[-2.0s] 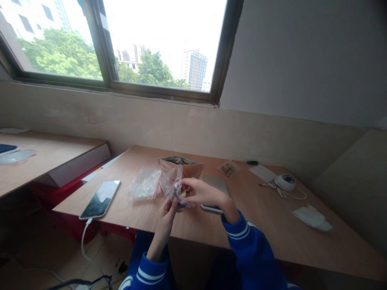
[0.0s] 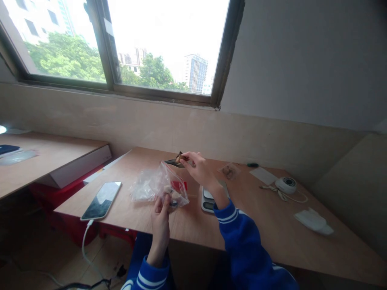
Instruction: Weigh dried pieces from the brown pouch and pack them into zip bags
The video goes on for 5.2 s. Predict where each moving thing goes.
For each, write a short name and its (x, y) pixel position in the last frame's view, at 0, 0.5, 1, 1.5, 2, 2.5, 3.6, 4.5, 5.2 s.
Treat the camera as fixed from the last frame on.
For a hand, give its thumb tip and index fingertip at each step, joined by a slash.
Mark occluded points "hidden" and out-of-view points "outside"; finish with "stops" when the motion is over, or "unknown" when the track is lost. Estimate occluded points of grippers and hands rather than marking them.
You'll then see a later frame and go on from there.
clear zip bag: (172, 187) (173, 188) (173, 188) (171, 186) (172, 184) (174, 190) (165, 182) (176, 184) (149, 181)
left hand: (169, 196)/(169, 191) (171, 196)/(171, 191) (171, 196)/(170, 190) (168, 195)/(168, 190) (171, 197)/(169, 187) (175, 200)/(175, 192) (165, 197)/(158, 183) (171, 199)/(170, 188) (143, 196)/(134, 188)
right hand: (181, 161)/(180, 162) (175, 164)/(173, 167) (175, 160)/(172, 166) (183, 165)/(186, 172) (187, 182)/(182, 181) (182, 200)/(182, 196) (190, 168)/(183, 168) (180, 192)/(176, 188) (192, 170)/(187, 169)

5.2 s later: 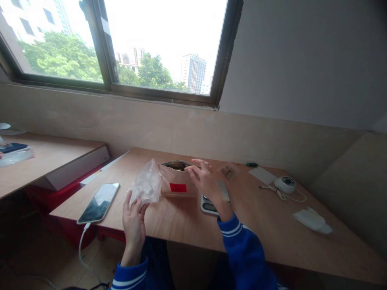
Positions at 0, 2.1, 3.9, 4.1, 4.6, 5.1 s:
brown paper pouch with red label: (180, 180) (179, 191) (180, 177) stops
clear zip bag: (229, 171) (228, 170) (183, 216) (186, 212) (189, 212) (190, 216)
left hand: (141, 198)/(132, 190) (175, 202)/(163, 193) unknown
right hand: (190, 171)/(186, 170) (228, 177)/(228, 176) (185, 202)/(184, 204) (183, 204)/(182, 207) (188, 207)/(185, 210) (187, 206)/(186, 211)

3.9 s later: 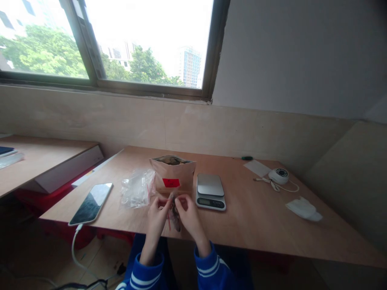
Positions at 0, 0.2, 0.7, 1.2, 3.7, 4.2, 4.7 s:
clear zip bag: (174, 213) (176, 209) (180, 209) (181, 212) (178, 195) stops
brown dried pieces: hidden hidden hidden hidden (190, 198) (170, 162) hidden
right hand: (177, 198)/(177, 201) (174, 201)/(174, 204) (180, 204)/(178, 206) (179, 202)/(179, 208) (193, 192)/(193, 189) (168, 161)/(164, 158) (181, 162)/(172, 158)

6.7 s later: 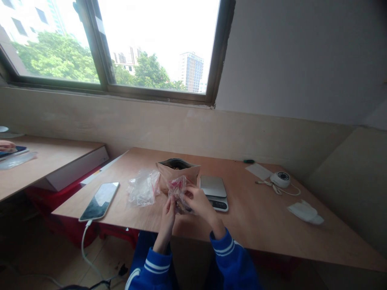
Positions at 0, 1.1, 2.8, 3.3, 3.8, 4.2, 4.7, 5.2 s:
bunch of tan and dark dried strips: hidden hidden hidden (188, 187) (170, 160) stops
right hand: (181, 194)/(178, 193) (183, 162)/(183, 167) (182, 203)/(177, 201) (188, 191)/(186, 188) (173, 161)/(172, 158) (177, 161)/(174, 164) (171, 162)/(170, 164) (177, 162)/(177, 164)

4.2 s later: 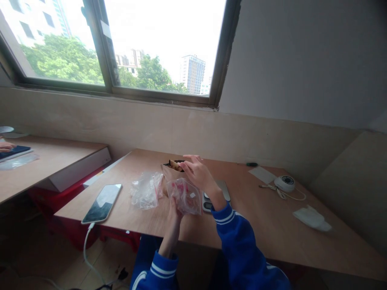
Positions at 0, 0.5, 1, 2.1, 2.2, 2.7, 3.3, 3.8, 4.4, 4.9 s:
brown paper pouch with red label: (178, 174) (178, 174) (178, 178) (178, 180) (176, 184) (185, 172) (186, 169) stops
clear zip bag: (186, 197) (186, 195) (184, 196) (146, 187) stops
left hand: (174, 193)/(179, 186) (176, 191)/(180, 184) (172, 193)/(179, 187) (144, 186)/(140, 177) (151, 193)/(150, 184) (155, 196)/(156, 188) (154, 201)/(160, 197) (170, 206)/(175, 206) stops
right hand: (182, 163)/(179, 166) (176, 164)/(174, 166) (182, 165)/(181, 166) (180, 183)/(180, 177) (181, 190)/(178, 185) (186, 188)/(184, 187) (204, 194)/(198, 193) (242, 205)/(236, 205) (226, 207)/(221, 206) (249, 206)/(239, 205)

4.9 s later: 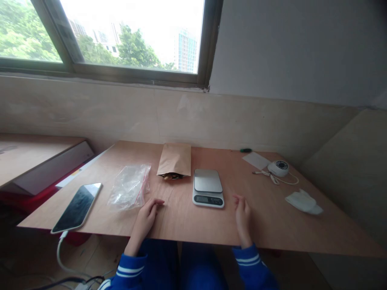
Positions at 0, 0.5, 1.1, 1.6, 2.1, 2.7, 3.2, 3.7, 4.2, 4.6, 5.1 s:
dark flat dried piece: hidden hidden hidden hidden hidden hidden hidden (176, 175) (180, 187) (213, 186) (214, 186)
right hand: (242, 196)/(231, 195) (237, 197)/(228, 198) (238, 197)/(229, 199) (167, 181)/(170, 176) (170, 180)/(170, 179) (205, 189)/(203, 183) (176, 179)/(187, 173) (181, 178)/(188, 173) (190, 187)/(189, 191) (221, 185)/(221, 188) (225, 213)/(220, 213)

